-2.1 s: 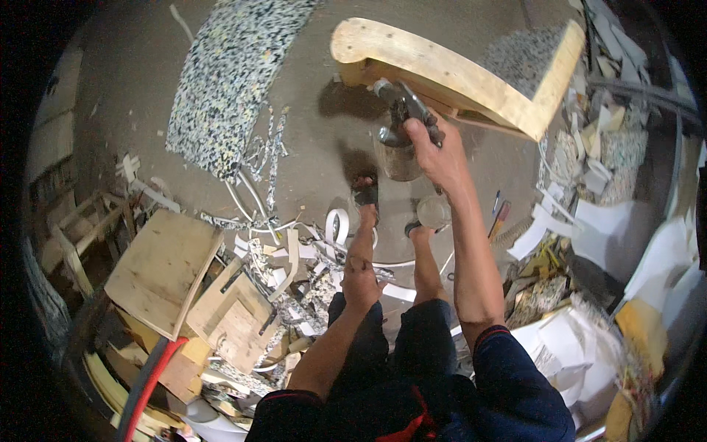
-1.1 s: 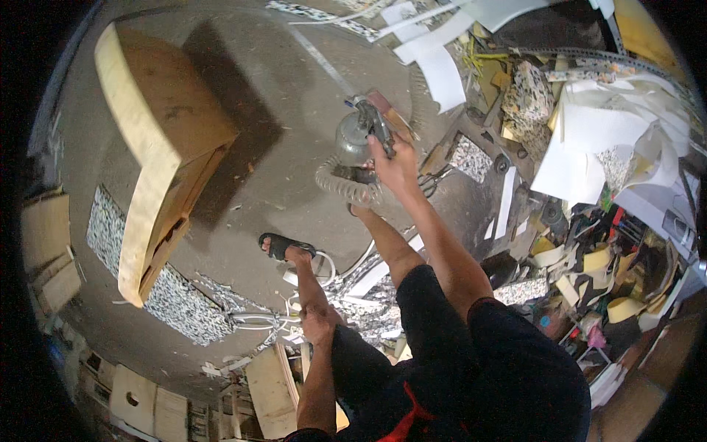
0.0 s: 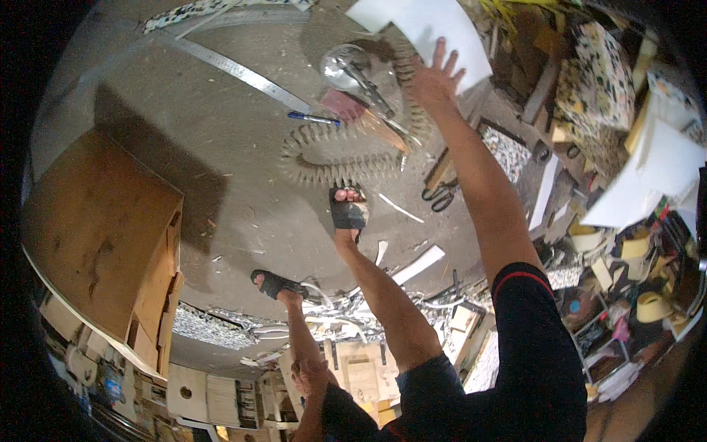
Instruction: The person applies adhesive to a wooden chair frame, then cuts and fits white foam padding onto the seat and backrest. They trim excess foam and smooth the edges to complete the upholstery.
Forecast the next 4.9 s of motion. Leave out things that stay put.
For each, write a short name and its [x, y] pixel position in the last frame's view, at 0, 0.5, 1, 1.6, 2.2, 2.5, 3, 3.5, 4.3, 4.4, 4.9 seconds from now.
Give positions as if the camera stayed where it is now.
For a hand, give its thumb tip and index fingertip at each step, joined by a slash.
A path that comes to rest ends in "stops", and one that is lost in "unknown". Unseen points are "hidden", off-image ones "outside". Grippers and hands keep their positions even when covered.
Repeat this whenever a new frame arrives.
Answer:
white foam sheet: [436, 31] [417, 4] [533, 188] [324, 413] [214, 400] [195, 397] [158, 384] [160, 370] [204, 410] [201, 408] [206, 429]
left hand: [326, 366]/[306, 362] [323, 360]/[303, 358] [314, 325]/[308, 310] [224, 361]/[230, 349] [189, 399]/[189, 393] [188, 400]/[187, 394] [186, 391]/[186, 386] [187, 391]/[184, 386] [193, 413]/[182, 400] [192, 419]/[182, 402] [202, 415]/[196, 405]
right hand: [413, 75]/[412, 52] [473, 68]/[474, 56] [583, 239]/[580, 224] outside/[413, 431] [280, 432]/[271, 422] [208, 415]/[206, 407] [98, 358]/[103, 347] [82, 339]/[85, 327] [232, 411]/[256, 421] [220, 389]/[236, 376] [210, 348]/[187, 328]

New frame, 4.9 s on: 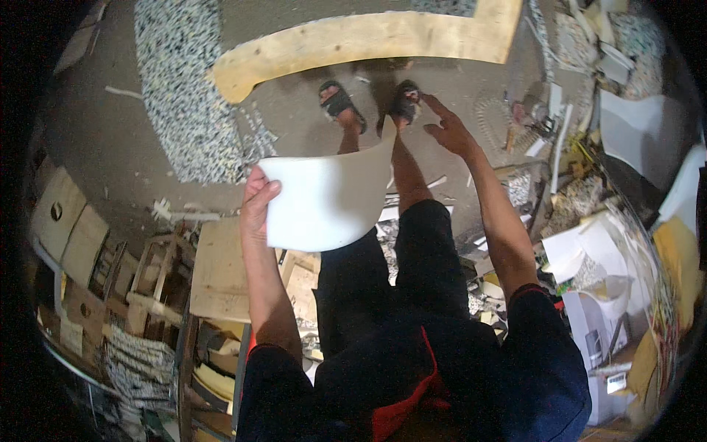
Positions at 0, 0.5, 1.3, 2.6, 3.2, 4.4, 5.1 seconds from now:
white foam sheet: [342, 199] [331, 187] [438, 154] [429, 101] [428, 100] [424, 96] [423, 96]
long wooden-handled knife: [517, 172] [517, 172] [517, 172] [509, 176] [456, 134] [451, 90] [452, 90]
left hand: [277, 184]/[274, 164] [254, 207]/[247, 186] [394, 107]/[388, 95] [421, 82]/[409, 66] [418, 70]/[420, 60] [448, 53]/[452, 40] unknown
right hand: [425, 128]/[421, 97] [362, 161]/[351, 135] [465, 172]/[470, 171] [502, 176]/[506, 180] [451, 132]/[459, 127] [442, 99]/[450, 95] [444, 96]/[449, 94]

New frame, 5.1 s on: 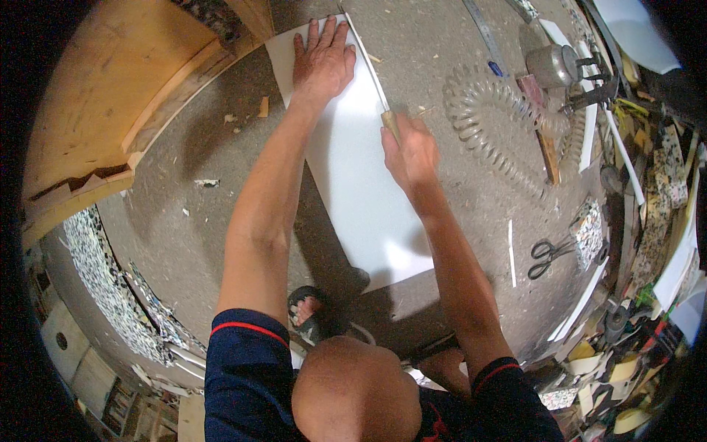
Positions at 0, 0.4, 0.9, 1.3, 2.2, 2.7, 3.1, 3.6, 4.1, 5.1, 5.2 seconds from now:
white foam sheet: [355, 157] [353, 157] [358, 164] [354, 165] [362, 190] [355, 165] [355, 171] [357, 179] [360, 170] [435, 187] [430, 190]
long wooden-handled knife: [381, 97] [378, 89] [401, 152] [404, 171] [420, 258] [421, 240] [425, 269] [426, 287] [424, 293] [506, 295] [506, 295]
thin white foam offcut strip: hidden hidden hidden hidden hidden [414, 206] [414, 206] [414, 206] [419, 212] [507, 280] [507, 278]
right hand: [385, 130]/[394, 121] [382, 124]/[389, 112] [404, 188]/[412, 171] [408, 205]/[415, 189] [421, 285]/[430, 269] [420, 270]/[430, 252] [422, 298]/[431, 283] [423, 319]/[432, 306] [422, 325]/[430, 319] [469, 327]/[489, 311] [472, 320]/[498, 298]

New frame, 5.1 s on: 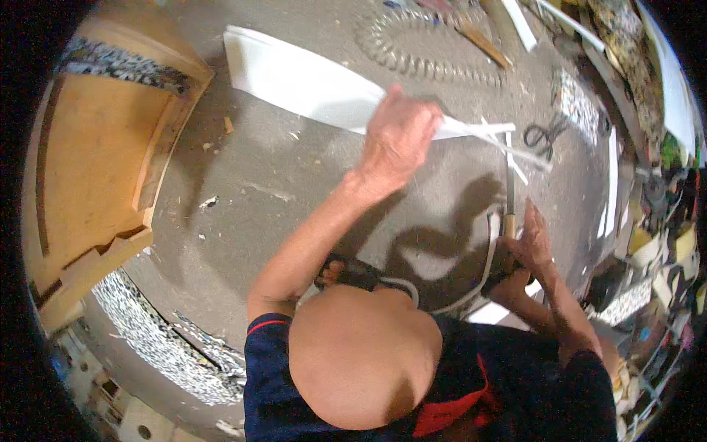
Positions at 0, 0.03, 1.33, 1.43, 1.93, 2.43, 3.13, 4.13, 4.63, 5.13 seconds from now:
white foam sheet: [348, 99] [346, 104] [409, 27] [436, 22] [608, 22] hidden hidden hidden hidden hidden
thin white foam offcut strip: [447, 130] [447, 129] [266, 401] [267, 390] [186, 384] [186, 384] hidden hidden hidden hidden
left hand: [426, 119]/[424, 115] [432, 121]/[430, 117] [235, 397]/[225, 402] [231, 366]/[213, 379] [341, 272]/[427, 248] unknown
right hand: [494, 236]/[506, 211] [493, 228]/[507, 194] [537, 4]/outside [572, 6]/outside unknown

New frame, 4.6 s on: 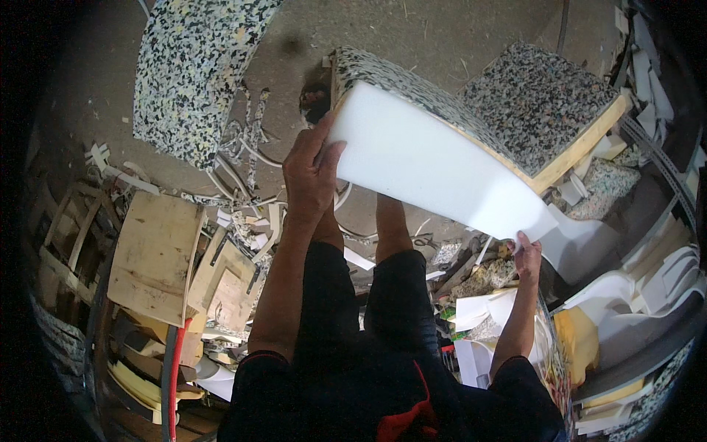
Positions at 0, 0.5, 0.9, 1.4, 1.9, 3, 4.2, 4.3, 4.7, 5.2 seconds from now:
white foam sheet: [436, 164] [437, 163] [437, 162] [436, 167] [436, 165] [431, 170] [449, 171] [449, 171] [468, 178] [485, 196]
left hand: [339, 144]/[330, 116] [333, 143]/[329, 114] [331, 143]/[328, 115] [335, 142]/[330, 114] [336, 140]/[326, 118] [351, 129]/[315, 100] [383, 112]/[391, 86] [369, 103]/[375, 85] [387, 113]/[392, 98] [394, 117]/[393, 101]
right hand: [520, 233]/[523, 227] [521, 232]/[522, 226] [522, 232]/[524, 225] [524, 232]/[525, 225] [523, 232]/[526, 225] [519, 234]/[521, 228] [510, 226]/[510, 221] [512, 225]/[511, 218] [527, 208]/[523, 202] [537, 228]/[537, 224]

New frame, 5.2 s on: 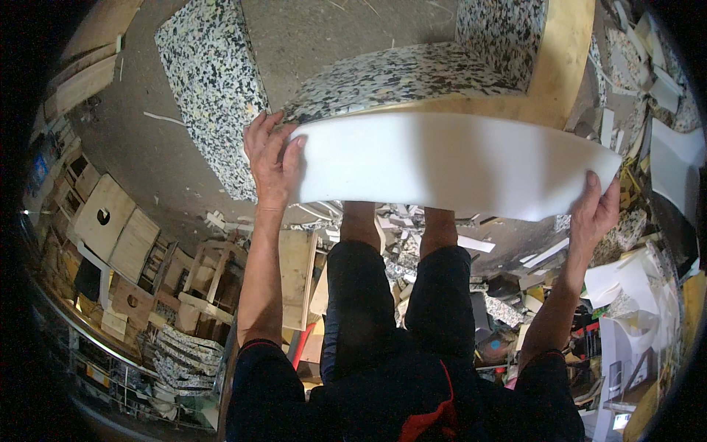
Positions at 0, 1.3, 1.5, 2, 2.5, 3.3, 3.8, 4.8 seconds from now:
white foam sheet: [447, 160] [440, 145] [441, 141] [444, 139] [453, 137] [457, 132] [462, 134] [451, 128]
left hand: [300, 139]/[293, 127] [384, 127]/[367, 108] [404, 127]/[385, 100] [467, 165]/[456, 119] [480, 164]/[475, 116] [491, 160]/[494, 114] [526, 145]/[528, 99] [420, 119]/[390, 76]
right hand: [594, 172]/[594, 165] [562, 132]/[568, 138] [559, 129]/[565, 142] [554, 131]/[558, 139] [552, 128]/[558, 136] [550, 121]/[558, 134] [544, 121]/[550, 133] [476, 116]/[518, 72]

